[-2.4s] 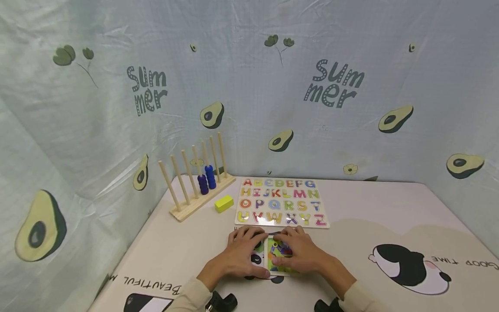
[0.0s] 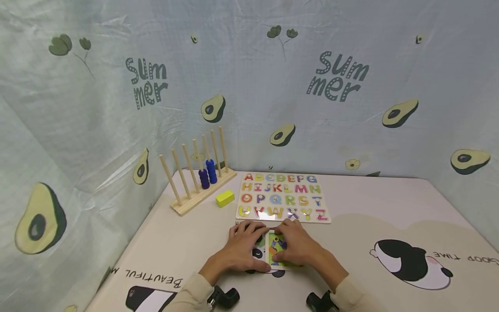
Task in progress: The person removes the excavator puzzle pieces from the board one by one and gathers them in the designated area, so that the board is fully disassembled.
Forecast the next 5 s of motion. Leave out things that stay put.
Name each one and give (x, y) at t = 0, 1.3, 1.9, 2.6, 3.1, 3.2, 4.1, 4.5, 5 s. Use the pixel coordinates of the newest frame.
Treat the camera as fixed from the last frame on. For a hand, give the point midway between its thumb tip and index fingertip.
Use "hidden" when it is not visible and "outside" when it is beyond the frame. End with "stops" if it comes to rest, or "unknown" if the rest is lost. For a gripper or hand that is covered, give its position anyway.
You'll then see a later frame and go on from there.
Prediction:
right hand: (269, 245) (269, 248) (273, 236) (272, 233) (272, 231) (272, 230) (269, 240) stops

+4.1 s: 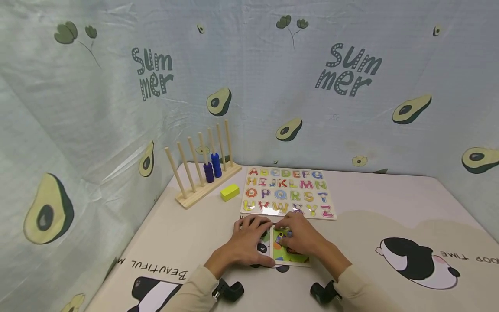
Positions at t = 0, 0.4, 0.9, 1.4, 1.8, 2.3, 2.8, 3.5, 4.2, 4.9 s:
green corner puzzle piece with excavator arm: (279, 233) (279, 233) (281, 233) (280, 232) (280, 231) (280, 231) (289, 226) (308, 228) (317, 233) (316, 231)
right hand: (274, 236) (272, 236) (272, 236) (269, 235) (271, 234) (276, 228) (284, 220) (306, 222) (314, 226) (313, 227)

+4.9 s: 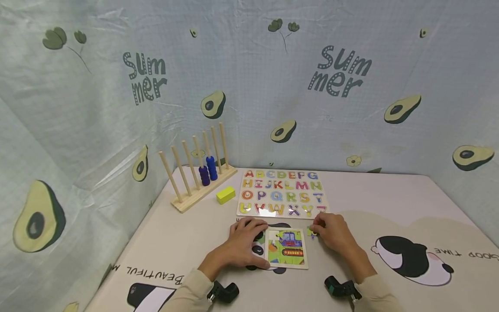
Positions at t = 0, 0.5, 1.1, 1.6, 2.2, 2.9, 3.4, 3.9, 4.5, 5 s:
green edge puzzle piece with purple cab: (286, 236) (286, 236) (286, 236) (285, 234) (285, 235) (286, 235) (286, 234) (285, 232) (305, 226) (322, 228)
right hand: (309, 228) (307, 226) (296, 221) (278, 234) (273, 238) (274, 237) (274, 236) (278, 230) (301, 224) (320, 226)

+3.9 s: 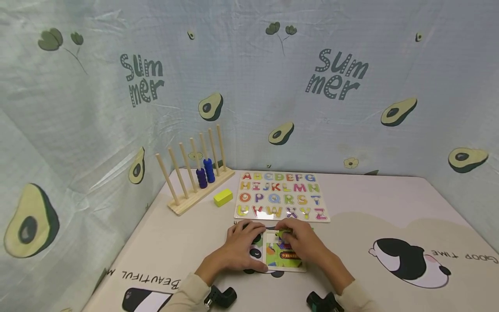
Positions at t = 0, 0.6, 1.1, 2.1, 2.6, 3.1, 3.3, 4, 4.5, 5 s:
green edge puzzle piece with purple cab: (283, 234) (303, 228) (320, 230) (321, 232) stops
right hand: (275, 232) (299, 226) (318, 228) (318, 231) (319, 232) (316, 223) (309, 224) (284, 239) (285, 245) (285, 245)

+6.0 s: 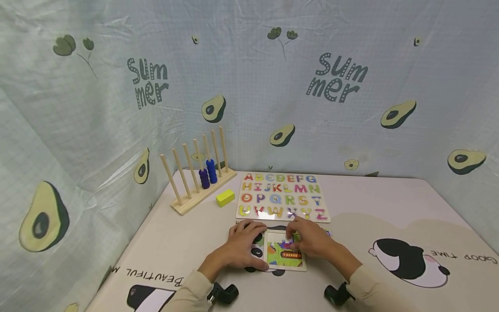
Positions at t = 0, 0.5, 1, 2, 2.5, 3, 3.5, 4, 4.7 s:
green corner puzzle piece with blue window: (296, 237) (296, 236) (296, 231) (320, 223) (334, 229) (337, 233) stops
right hand: (286, 243) (285, 240) (286, 234) (313, 224) (327, 226) (332, 229) stops

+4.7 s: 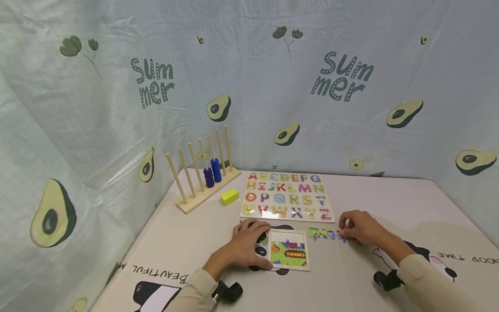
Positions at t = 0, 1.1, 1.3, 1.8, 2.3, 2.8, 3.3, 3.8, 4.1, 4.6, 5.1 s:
green puzzle piece with orange bucket: (277, 248) (277, 248) (277, 248) (277, 248) (277, 249) (276, 248) (277, 248) (277, 248) (277, 247) (282, 241) (300, 235)
right hand: (336, 232) (307, 231) (294, 237) (275, 247) (275, 250) (275, 250) (275, 249) (275, 248) (275, 246) (281, 238) (295, 235)

